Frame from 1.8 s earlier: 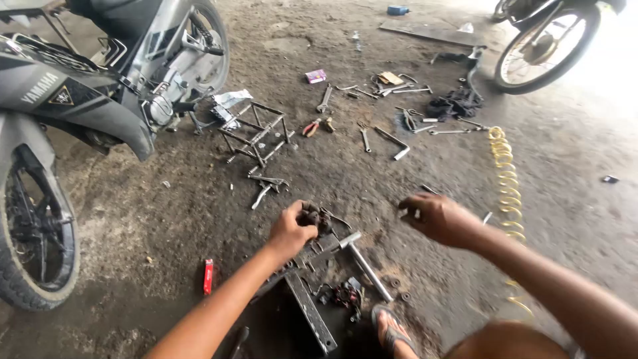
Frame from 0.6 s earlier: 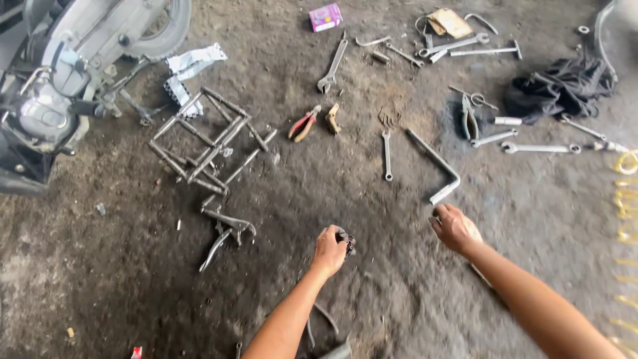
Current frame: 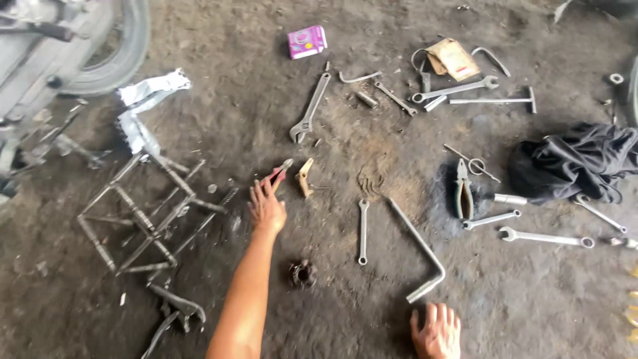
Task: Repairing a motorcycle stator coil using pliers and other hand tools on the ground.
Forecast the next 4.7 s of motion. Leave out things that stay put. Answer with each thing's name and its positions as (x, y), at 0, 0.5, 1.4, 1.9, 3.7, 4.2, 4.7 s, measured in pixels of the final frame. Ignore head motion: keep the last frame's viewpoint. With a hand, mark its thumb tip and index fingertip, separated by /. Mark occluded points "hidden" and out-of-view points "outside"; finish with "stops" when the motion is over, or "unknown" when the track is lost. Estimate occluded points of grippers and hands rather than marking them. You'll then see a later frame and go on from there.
dark worn stator core: (303, 273) (303, 273) (303, 273) hidden hidden outside outside
red-handled cutting pliers: (276, 176) (298, 196) (287, 258) hidden (328, 311) outside outside
blue-handled combination pliers: (464, 187) (464, 187) (300, 241) (319, 310) (327, 305) outside outside
black cloth: (575, 165) (575, 165) (575, 165) (575, 165) hidden hidden outside
left hand: (283, 201)/(265, 178) (307, 195)/(305, 197) (292, 267)/(284, 257) (309, 321)/(297, 299) (328, 315)/(309, 290) outside outside
right hand: (414, 309)/(427, 303) (378, 324)/(388, 311) (372, 328)/(382, 319) (366, 322)/(378, 313) unknown

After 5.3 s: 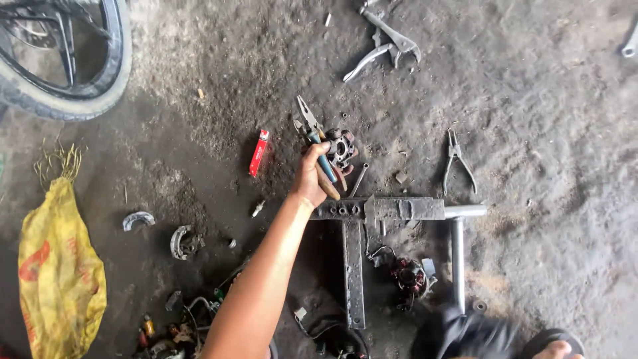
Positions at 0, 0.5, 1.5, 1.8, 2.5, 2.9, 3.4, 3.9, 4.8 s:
dark worn stator core: (340, 149) (417, 238) outside outside (567, 304) outside stops
red-handled cutting pliers: (329, 162) hidden hidden (361, 305) stops
blue-handled combination pliers: (316, 141) (382, 198) (393, 282) (395, 325) stops
black cloth: (467, 336) hidden hidden hidden outside outside outside hidden hidden
copper-wound stator with cable and white connector: (341, 342) (341, 342) (341, 342) (341, 342) (341, 342) (361, 320) outside outside outside
left hand: (325, 145)/(339, 137) (381, 199)/(401, 200) (374, 261)/(370, 229) (408, 275)/(408, 260) (342, 307)/(346, 284) (308, 288)/(314, 267) (292, 230)/(292, 224) (345, 353)/(378, 353) outside/(396, 353)
right hand: outside/(430, 358) (446, 211)/(427, 199) (447, 291)/(451, 274) (455, 331)/(458, 305) (532, 280)/(547, 280) (365, 306)/(372, 303) (369, 285)/(365, 280) (478, 336)/(434, 337) (411, 322)/(405, 301)

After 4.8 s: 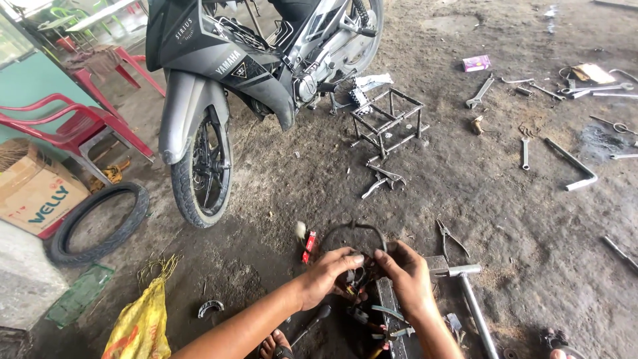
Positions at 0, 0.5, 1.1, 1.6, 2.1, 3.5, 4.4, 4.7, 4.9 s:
red-handled cutting pliers: (383, 342) (383, 342) (383, 342) (383, 342) (389, 328) (410, 292) (403, 305) (394, 306) (392, 306)
copper-wound stator with cable and white connector: (357, 275) (347, 256) (358, 258) (339, 238) (340, 266) (375, 284) (361, 268) (373, 266) (375, 267)
left hand: (360, 257)/(369, 263) (361, 279)/(351, 226) (364, 281)/(360, 234) (358, 266)/(335, 211) (362, 284)/(353, 235) (362, 260)/(376, 254) (348, 251)/(364, 257) (352, 250)/(374, 253) (352, 252)/(372, 252)
right hand: (376, 255)/(375, 254) (386, 251)/(388, 247) (390, 253)/(385, 239) (385, 325)/(400, 317) (394, 316)/(398, 312) (394, 294)/(410, 269) (406, 329)/(405, 333) (393, 328)/(389, 334) (390, 330)/(388, 337)

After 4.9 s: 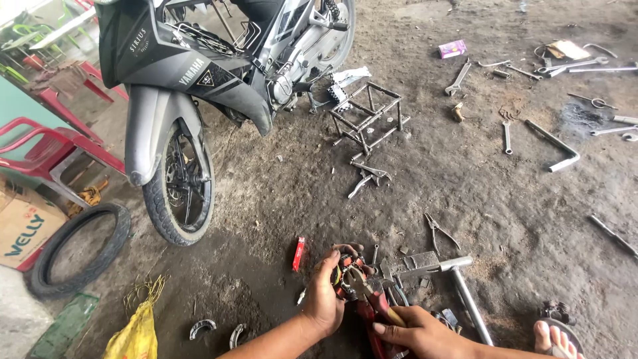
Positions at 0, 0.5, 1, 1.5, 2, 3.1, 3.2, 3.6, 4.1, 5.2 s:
left hand: (333, 252)/(354, 250) (335, 253)/(355, 251) (337, 255)/(355, 254) (339, 256)/(356, 259) (332, 259)/(350, 264) (333, 251)/(353, 253) (335, 251)/(354, 254) (340, 251)/(352, 251) (343, 256)/(358, 260) (330, 263)/(345, 259)
right hand: (378, 328)/(377, 334) (377, 326)/(378, 335) (380, 326)/(389, 338) (378, 325)/(376, 327) (384, 318)/(375, 314) (393, 331)/(386, 327) (393, 330)/(391, 329) (391, 328)/(394, 328) (384, 324)/(385, 330) (388, 327)/(363, 313)

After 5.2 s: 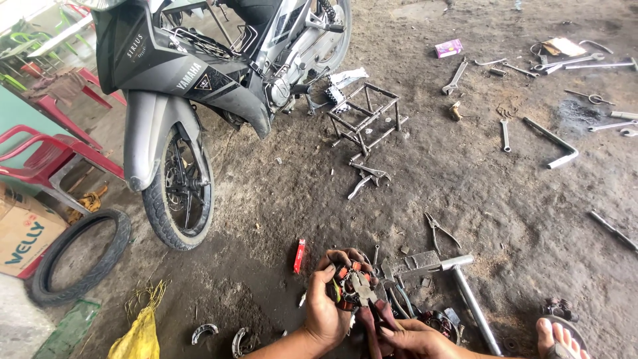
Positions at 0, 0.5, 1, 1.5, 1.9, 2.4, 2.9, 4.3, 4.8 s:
red-handled cutting pliers: (373, 312) (375, 313) (381, 314) (385, 323) (377, 333) (376, 336) (374, 346) hidden (396, 332)
copper-wound stator with cable and white connector: (350, 286) (352, 288) (345, 284) (342, 282) (346, 285) (348, 287) (356, 304) (347, 289) (348, 287)
left hand: (330, 267)/(344, 263) (335, 276)/(349, 271) (326, 265)/(339, 255) (327, 267)/(341, 249) (332, 268)/(347, 244) (334, 274)/(355, 247) (351, 299)/(387, 273) (336, 262)/(361, 256) (335, 259)/(361, 248)
right hand: (390, 330)/(365, 316) (389, 327)/(366, 321) (386, 331)/(386, 321) (392, 347)/(384, 345) (389, 356)/(389, 358) (399, 355)/(394, 347) outside outside (398, 353)/(397, 345)

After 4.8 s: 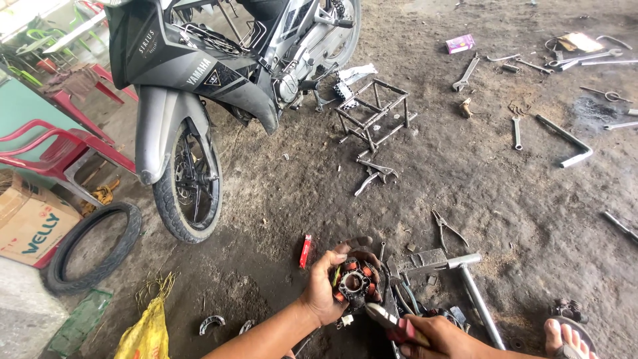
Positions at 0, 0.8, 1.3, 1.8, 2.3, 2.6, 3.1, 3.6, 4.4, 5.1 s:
red-handled cutting pliers: (403, 328) (423, 285) (419, 269) (427, 259) (420, 263) (420, 262) (412, 303) (411, 305) (410, 310) (421, 277)
copper-wound stator with cable and white connector: (355, 282) (361, 297) (366, 297) (372, 288) (374, 291) (378, 286) (360, 278) (362, 277) (370, 281) (362, 287)
left hand: (342, 254)/(369, 243) (352, 272)/(376, 253) (358, 255)/(373, 274) (366, 294)/(384, 265) (368, 289)/(381, 255) (372, 285)/(381, 249) (358, 274)/(363, 249) (361, 280)/(365, 236) (362, 289)/(377, 247) (355, 287)/(369, 243)
right hand: (405, 348)/(405, 341) (403, 301)/(399, 277) (397, 294)/(406, 287) (405, 278)/(409, 269) (396, 284)/(403, 273) (400, 283)/(402, 276) (405, 319)/(411, 314) (410, 324)/(417, 320) (404, 332)/(423, 331) (398, 293)/(399, 275)

